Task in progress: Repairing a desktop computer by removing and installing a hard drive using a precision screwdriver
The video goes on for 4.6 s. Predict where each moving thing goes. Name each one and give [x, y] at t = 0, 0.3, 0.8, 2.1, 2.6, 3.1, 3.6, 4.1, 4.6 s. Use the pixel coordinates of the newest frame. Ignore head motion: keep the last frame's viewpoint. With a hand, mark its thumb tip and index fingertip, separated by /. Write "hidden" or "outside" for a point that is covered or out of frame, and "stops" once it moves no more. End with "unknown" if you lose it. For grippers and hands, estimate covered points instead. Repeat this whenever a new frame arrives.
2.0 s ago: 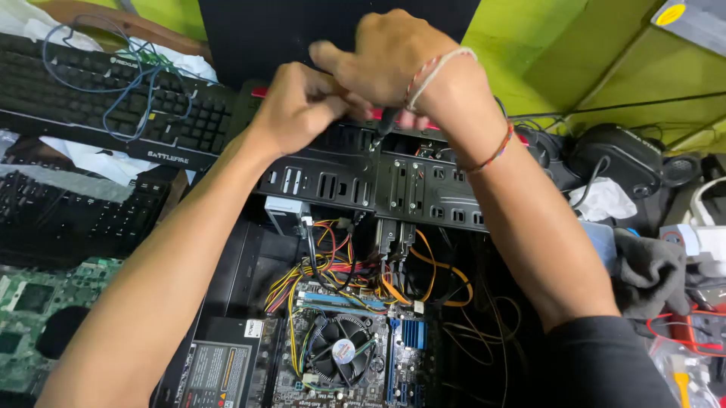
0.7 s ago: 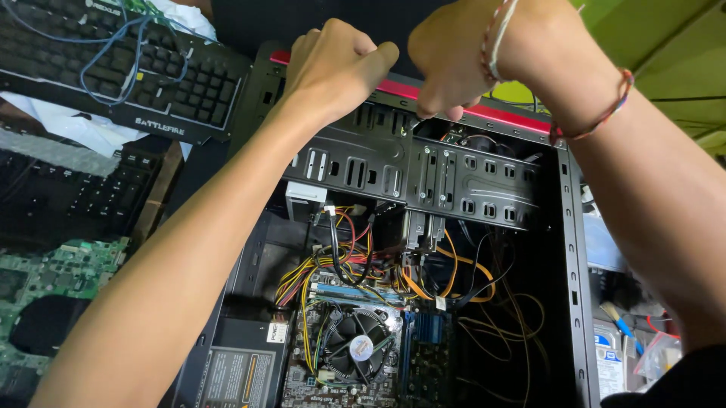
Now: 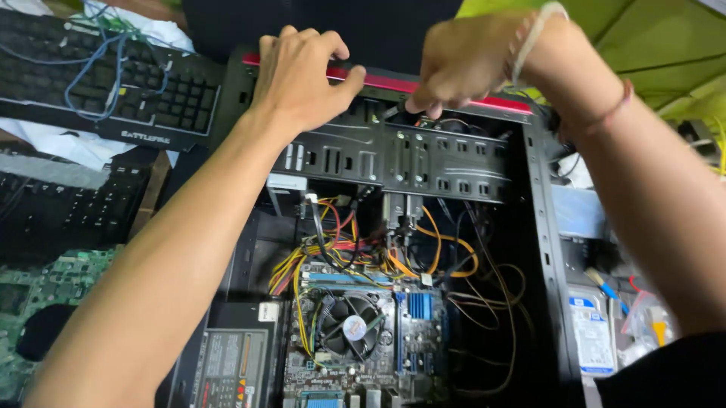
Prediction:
precision screwdriver: [408, 105] [512, 157] [666, 338] [656, 256] [626, 259] outside outside [486, 128] [482, 113]
plastic screwdriver bit case with translucent lid: [577, 212] [577, 212] [577, 212] [558, 210] [556, 214] [694, 245] [618, 208] [397, 191] [418, 159]
small metal screwdriver bit: [378, 119] [481, 175] [695, 290] [683, 225] [655, 226] [620, 194] [566, 144] [474, 58] [478, 52]
left hand: [366, 72]/[350, 64] [448, 149]/[461, 148] outside [585, 233]/[578, 215] [552, 242]/[568, 197] outside/[656, 236] [626, 164]/[626, 202] [365, 125]/[373, 148] [413, 226]/[375, 95]
right hand: [416, 107]/[454, 121] [503, 166]/[536, 182] [682, 341]/[634, 334] [651, 258]/[626, 261] [605, 257]/[602, 257] [708, 271]/[692, 270] [664, 211]/[684, 213] [432, 154]/[458, 144] [438, 136]/[459, 132]

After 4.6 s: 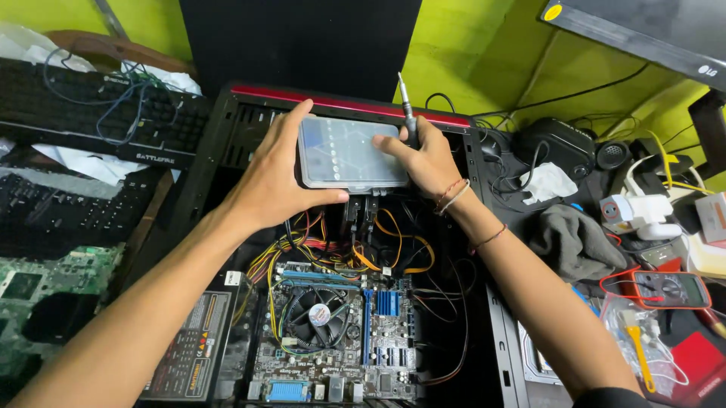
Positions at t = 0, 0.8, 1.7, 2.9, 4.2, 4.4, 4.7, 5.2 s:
precision screwdriver: [411, 122] [443, 111] [454, 111] [439, 118] [420, 127] [417, 126] [419, 118] [430, 110]
plastic screwdriver bit case with translucent lid: [354, 154] [391, 157] [421, 186] [375, 177] [383, 181] stops
small metal screwdriver bit: [399, 76] [436, 61] [461, 68] [431, 68] [385, 112] [387, 115] [386, 114] [402, 116]
left hand: [345, 202]/[309, 102] [401, 187]/[392, 156] [411, 135]/[396, 122] [302, 152]/[299, 128] [385, 113]/[384, 112] [383, 111]/[383, 111] [381, 111]/[376, 115] [383, 106]/[380, 102]
right hand: [375, 141]/[398, 140] [406, 129]/[435, 128] [437, 110]/[430, 116] [420, 144]/[424, 135] [413, 135]/[408, 125] [411, 132]/[407, 127] [417, 126]/[414, 123] [433, 110]/[427, 112]

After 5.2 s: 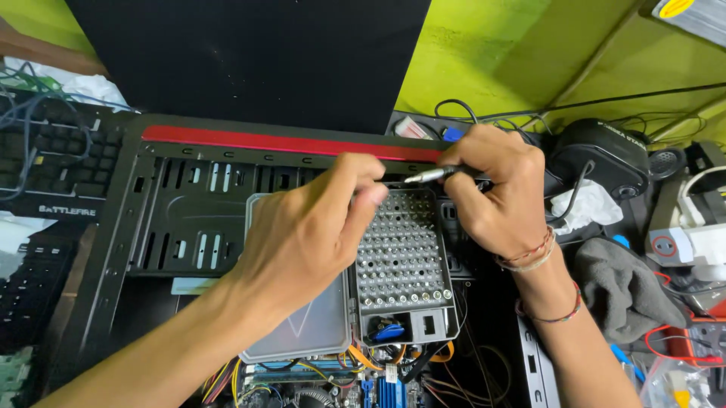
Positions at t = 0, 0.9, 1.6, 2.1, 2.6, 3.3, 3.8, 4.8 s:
precision screwdriver: [451, 172] [441, 183] [470, 150] [464, 157] [458, 159] [440, 188] [437, 199] [437, 199]
plastic screwdriver bit case with translucent lid: [379, 270] [379, 270] [379, 270] [379, 270] [379, 270] [376, 270] [363, 275] [367, 278]
small metal screwdriver bit: [406, 180] [391, 198] [389, 202] [402, 201] [399, 203] hidden hidden hidden
left hand: [377, 189]/[372, 177] [393, 206]/[380, 196] [378, 201]/[376, 207] [371, 204]/[392, 207] [384, 205]/[389, 204] [363, 194]/[365, 199] [357, 191]/[356, 192] [379, 218]/[388, 213]
right hand: [456, 175]/[446, 176] [434, 182]/[413, 184] [466, 159]/[453, 167] [459, 164]/[446, 172] [454, 168]/[443, 175] [420, 197]/[409, 195] [410, 246]/[419, 210] [413, 248]/[421, 212]

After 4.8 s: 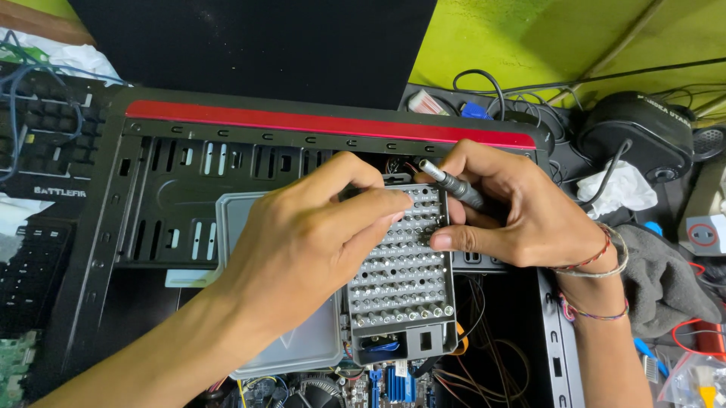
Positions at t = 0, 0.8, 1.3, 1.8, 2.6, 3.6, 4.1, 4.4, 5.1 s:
left hand: [393, 212]/[404, 206] [391, 204]/[395, 202] [395, 206]/[403, 204] [394, 214]/[395, 212] [382, 192]/[390, 198] [391, 224]/[396, 226] [403, 229]/[399, 236] [384, 205]/[384, 206] [401, 239]/[388, 236]

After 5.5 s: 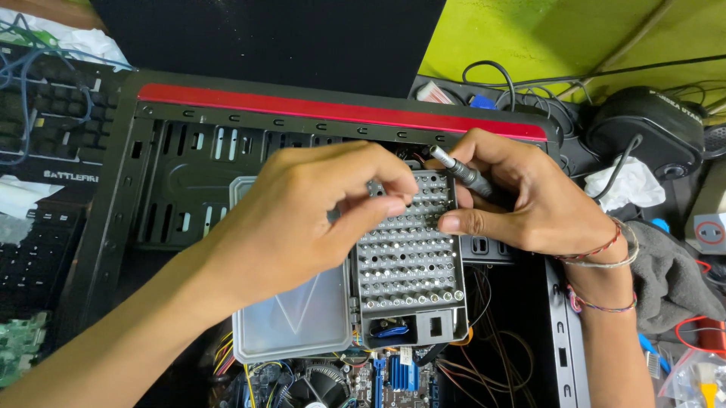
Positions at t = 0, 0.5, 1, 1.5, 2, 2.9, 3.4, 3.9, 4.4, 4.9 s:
left hand: [401, 204]/[406, 196] [374, 165]/[384, 163] [377, 182]/[387, 180] [384, 193]/[390, 190] [386, 195]/[390, 190] [394, 210]/[390, 209] [399, 205]/[394, 197] [394, 198]/[403, 194] [389, 193]/[399, 193] [399, 207]/[392, 209]

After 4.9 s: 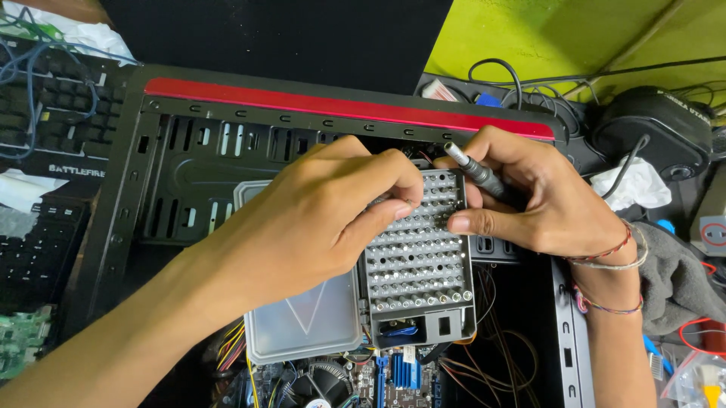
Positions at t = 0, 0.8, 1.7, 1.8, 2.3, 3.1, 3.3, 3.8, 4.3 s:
left hand: [408, 205]/[402, 207] [419, 209]/[419, 208] [420, 209]/[430, 197] [423, 207]/[427, 201] [422, 199]/[417, 209] [391, 193]/[404, 193] [414, 197]/[421, 184] [428, 187]/[425, 188] [459, 331]/[493, 267]
right hand: [447, 224]/[470, 191] [447, 226]/[468, 191] [449, 227]/[471, 191] [449, 228]/[466, 190] [448, 230]/[463, 189] [442, 213]/[433, 172] [444, 211]/[432, 164] [444, 205]/[434, 162] [460, 188]/[437, 160]

